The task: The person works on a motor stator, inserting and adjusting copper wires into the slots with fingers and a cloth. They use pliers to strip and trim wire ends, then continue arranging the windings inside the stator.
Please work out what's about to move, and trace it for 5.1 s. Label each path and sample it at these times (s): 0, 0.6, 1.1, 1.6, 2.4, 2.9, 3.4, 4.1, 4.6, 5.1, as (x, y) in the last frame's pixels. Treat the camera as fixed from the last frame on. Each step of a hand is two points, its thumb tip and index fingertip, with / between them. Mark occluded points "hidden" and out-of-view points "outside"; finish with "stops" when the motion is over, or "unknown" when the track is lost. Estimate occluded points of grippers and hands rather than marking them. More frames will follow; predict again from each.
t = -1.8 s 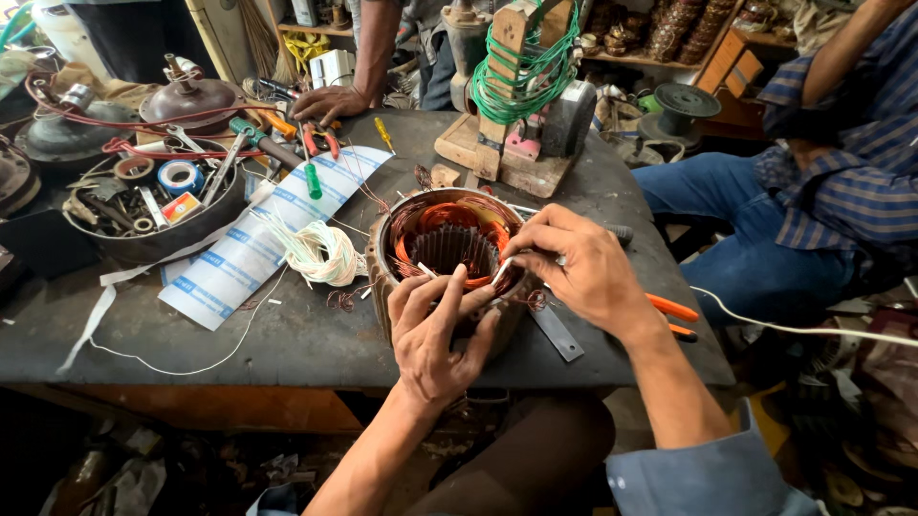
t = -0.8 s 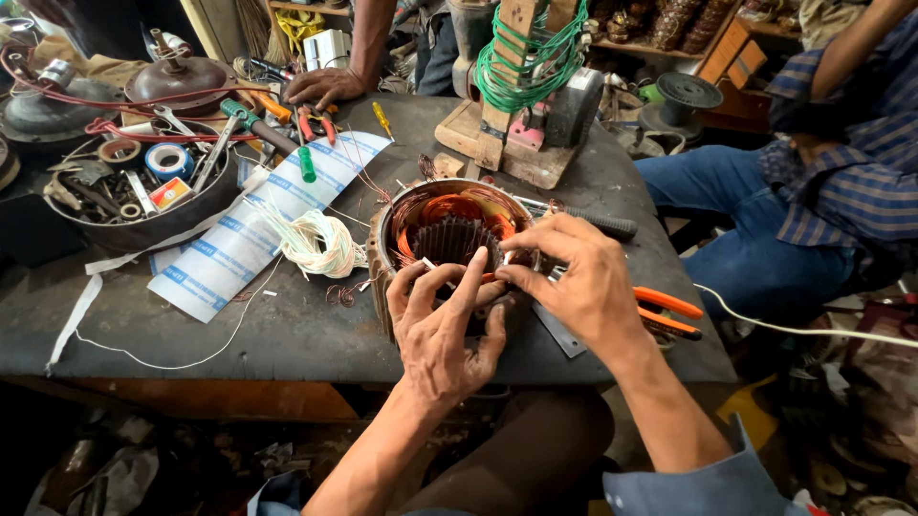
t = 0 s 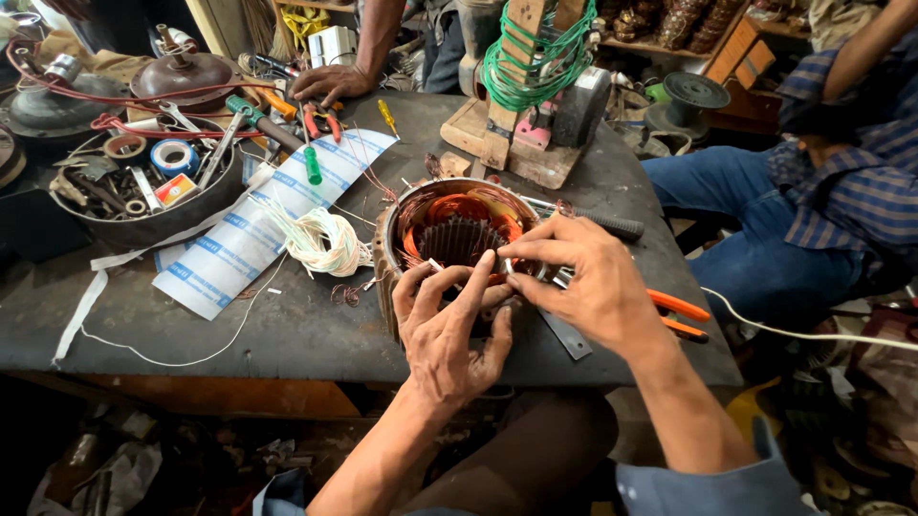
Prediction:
white insulation sleeve: (509, 267) (508, 278) (506, 285) (508, 278) (513, 278) (510, 277) (508, 281) (500, 290) (508, 285) (506, 277)
left hand: (501, 306)/(491, 257) (501, 303)/(480, 254) (502, 305)/(480, 254) (501, 310)/(486, 259) (500, 302)/(469, 265) (501, 304)/(477, 269) (503, 305)/(462, 270) stops
right hand: (515, 282)/(506, 249) (515, 277)/(507, 252) (516, 280)/(509, 259) (523, 268)/(511, 255) (528, 274)/(507, 260) (519, 283)/(506, 266) (514, 272)/(513, 257) (519, 290)/(507, 272) (515, 292)/(511, 273) (520, 285)/(505, 262)

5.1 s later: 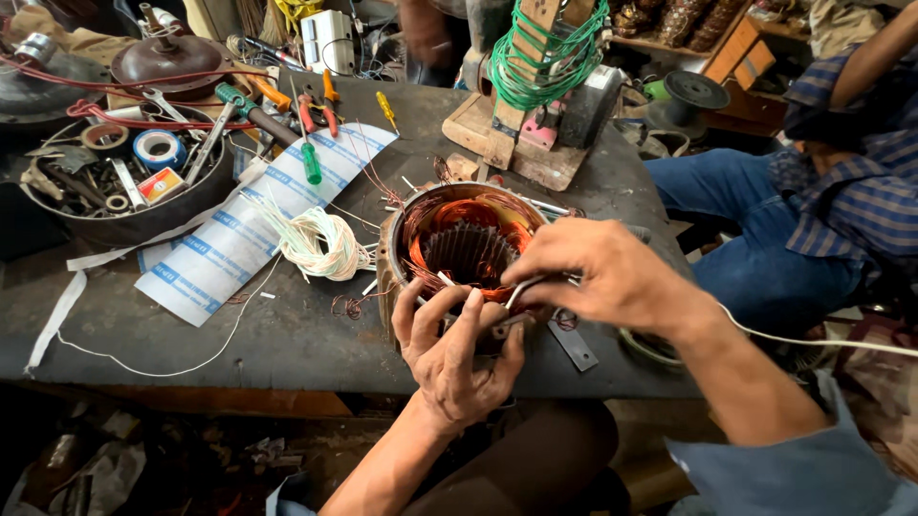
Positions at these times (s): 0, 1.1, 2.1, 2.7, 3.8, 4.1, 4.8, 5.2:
motor stator with copper windings: (465, 261) (468, 255) (464, 246) (461, 243) (463, 260) (468, 265) (463, 258) (467, 255)
white insulation sleeve: (518, 292) (526, 298) (497, 305) (496, 293) hidden hidden (500, 302) (519, 286)
left hand: (514, 320)/(477, 293) (512, 315)/(477, 278) (520, 321)/(442, 287) (517, 325)/(454, 293) (497, 333)/(503, 199) (495, 350)/(503, 204) (495, 354)/(508, 209) (496, 355)/(510, 222)
right hand: (532, 301)/(517, 277) (558, 287)/(535, 275) (518, 310)/(522, 287) (510, 301)/(519, 278) (504, 319)/(527, 280) (495, 311)/(514, 277) (549, 304)/(518, 282) (577, 234)/(559, 211)

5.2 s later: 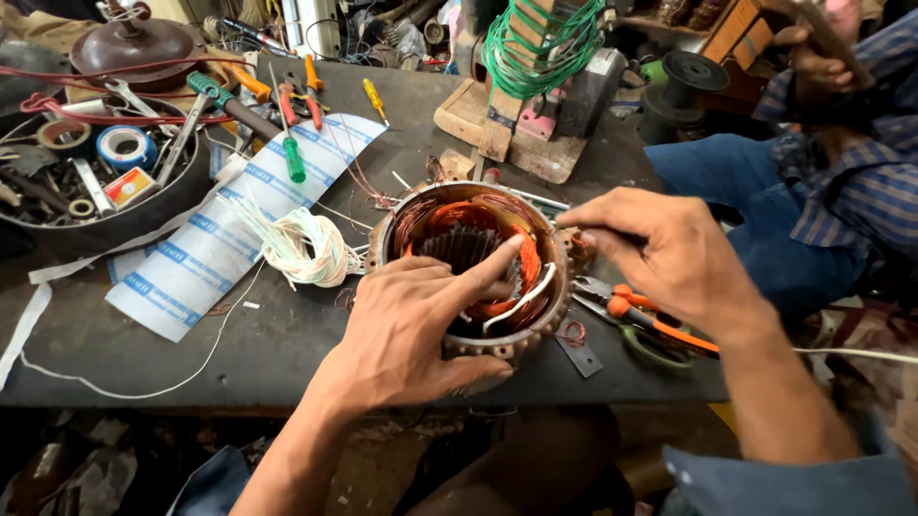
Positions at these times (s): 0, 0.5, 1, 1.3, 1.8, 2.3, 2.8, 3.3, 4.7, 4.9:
motor stator with copper windings: (466, 268) (464, 262) (475, 268) (472, 267) (471, 268) (449, 278) (445, 279) (458, 275) (452, 288) (447, 287)
white insulation sleeve: (524, 301) (537, 282) (462, 324) stops
left hand: (499, 374)/(513, 231) (502, 367)/(527, 262) (516, 359)/(429, 267) (529, 364)/(402, 302) (514, 364)/(395, 293) (387, 329)/(329, 228) (352, 319)/(316, 230) (367, 333)/(336, 260) (356, 335)/(348, 261) (349, 329)/(343, 260)
right hand: (584, 241)/(564, 216) (565, 267)/(544, 253) (592, 289)/(592, 262) (648, 283)/(632, 231) (615, 230)/(560, 226) (599, 318)/(570, 271) (540, 398)/(570, 332) outside/(529, 508) outside/(569, 496) outside/(551, 494)

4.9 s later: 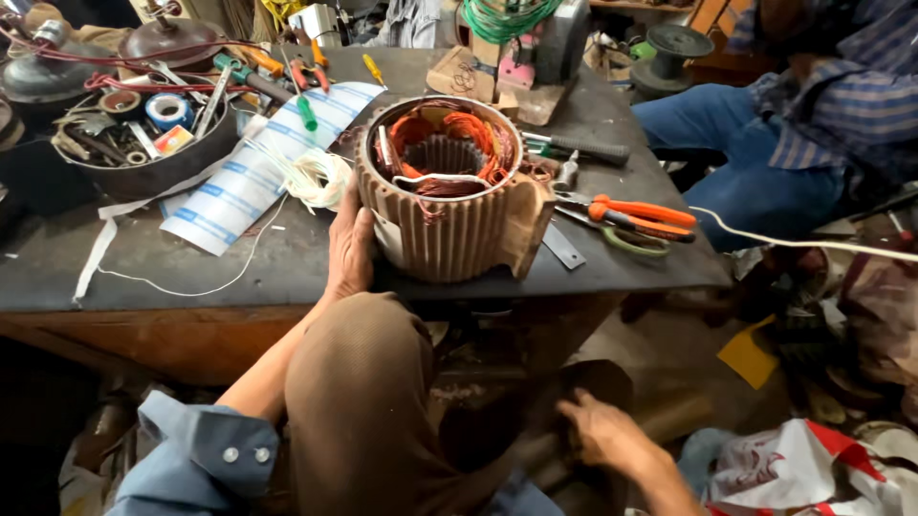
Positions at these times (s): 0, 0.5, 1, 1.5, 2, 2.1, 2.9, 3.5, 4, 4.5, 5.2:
motor stator with copper windings: (443, 182) (434, 176) (436, 162) (438, 156) (439, 158) (438, 158) (433, 167) stops
twisted copper lead wire: (430, 216) (430, 216) (430, 216) (430, 216) (448, 215) (449, 218) (449, 228) (449, 230) (460, 209) (458, 225) (448, 245)
left hand: (367, 210)/(361, 167) (308, 252)/(296, 164) (426, 226)/(383, 149) (444, 224)/(391, 154) (432, 228)/(408, 155) (435, 225)/(417, 157) (431, 240)/(418, 140) (439, 243)/(426, 150) (441, 238)/(426, 148) (437, 235)/(425, 150) (433, 237)/(435, 161)
right hand: (583, 449)/(558, 398) (547, 415)/(549, 386) (542, 405)/(541, 378) (495, 252)/(497, 221) (439, 227)/(458, 199) (443, 229)/(462, 206) (454, 246)/(468, 204) (450, 250)/(461, 221) (470, 217)/(480, 203) (466, 240)/(488, 213) (454, 272)/(475, 243)

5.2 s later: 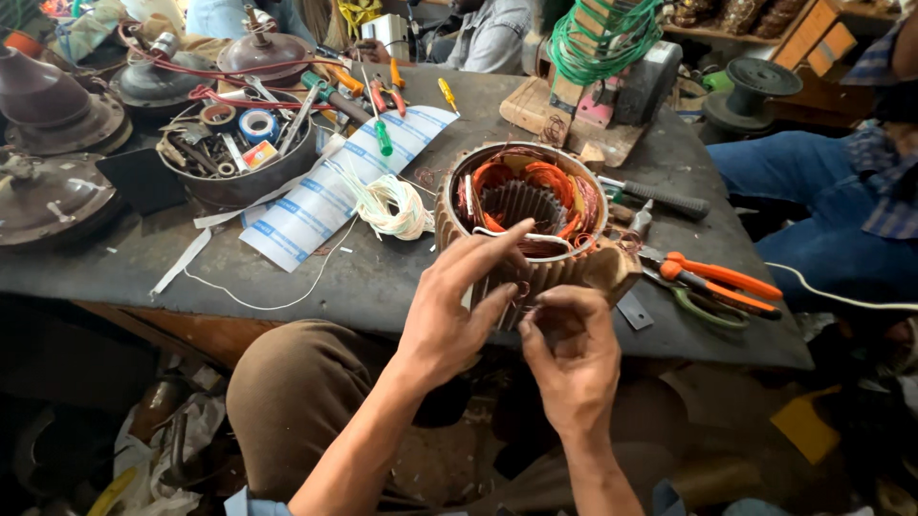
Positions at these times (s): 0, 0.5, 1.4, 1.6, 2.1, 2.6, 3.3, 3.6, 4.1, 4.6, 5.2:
twisted copper lead wire: (522, 301) (501, 321) (543, 284) (541, 296) (532, 291) (522, 308) (593, 290) (611, 305) (637, 351) (616, 398) (582, 396)
left hand: (511, 295)/(525, 221) (506, 296)/(537, 218) (515, 297)/(522, 208) (509, 298)/(512, 204) (515, 297)/(510, 205) (520, 299)/(503, 201) (534, 300)/(553, 244) (538, 318)/(575, 278) (572, 290)/(612, 243) (555, 327)/(595, 286) (548, 334)/(588, 297)
right hand: (524, 326)/(550, 301) (505, 333)/(510, 322) (568, 298)/(566, 284) (548, 345)/(544, 326) (560, 302)/(543, 286) (539, 341)/(527, 322) (633, 318)/(628, 295) (659, 347)/(651, 313) (687, 392)/(661, 371) (647, 459)/(635, 452) (587, 410)/(586, 388)

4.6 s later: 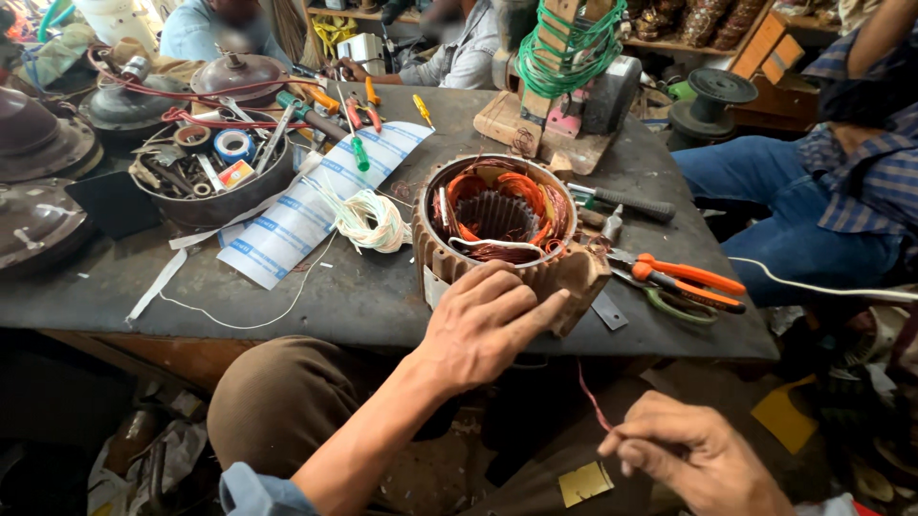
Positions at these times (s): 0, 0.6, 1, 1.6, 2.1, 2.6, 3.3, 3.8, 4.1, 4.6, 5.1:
motor stator with copper windings: (496, 234) (495, 238) (491, 236) (490, 234) (513, 220) (538, 221) (517, 217) (515, 216) (501, 217) (501, 224) (504, 228)
twisted copper lead wire: (591, 397) (562, 399) (570, 397) (582, 395) (586, 389) (590, 382) (590, 382) (590, 382) (590, 382) (590, 382) hidden
small yellow sandpaper piece: (585, 483) (585, 483) (585, 483) (585, 483) (585, 483) (585, 483) (639, 386) (618, 275) (606, 272) (607, 276) (609, 280)
left hand: (529, 331)/(565, 289) (523, 339)/(558, 300) (528, 335)/(559, 289) (525, 329)/(555, 288) (543, 308)/(564, 280) (538, 299)/(545, 281) (557, 301)/(564, 274) (563, 307)/(564, 277) (554, 305)/(555, 276) (547, 308)/(551, 276) (560, 302)/(554, 272)
right hand: (624, 456)/(613, 450) (567, 412)/(566, 391) (652, 393)/(647, 371) (608, 436)/(594, 449) (582, 392)/(590, 360) (708, 459)/(711, 429) (658, 413)/(663, 397) (632, 291)/(622, 287) (621, 279)/(608, 264) (571, 280)/(584, 265) (586, 314)/(588, 294)

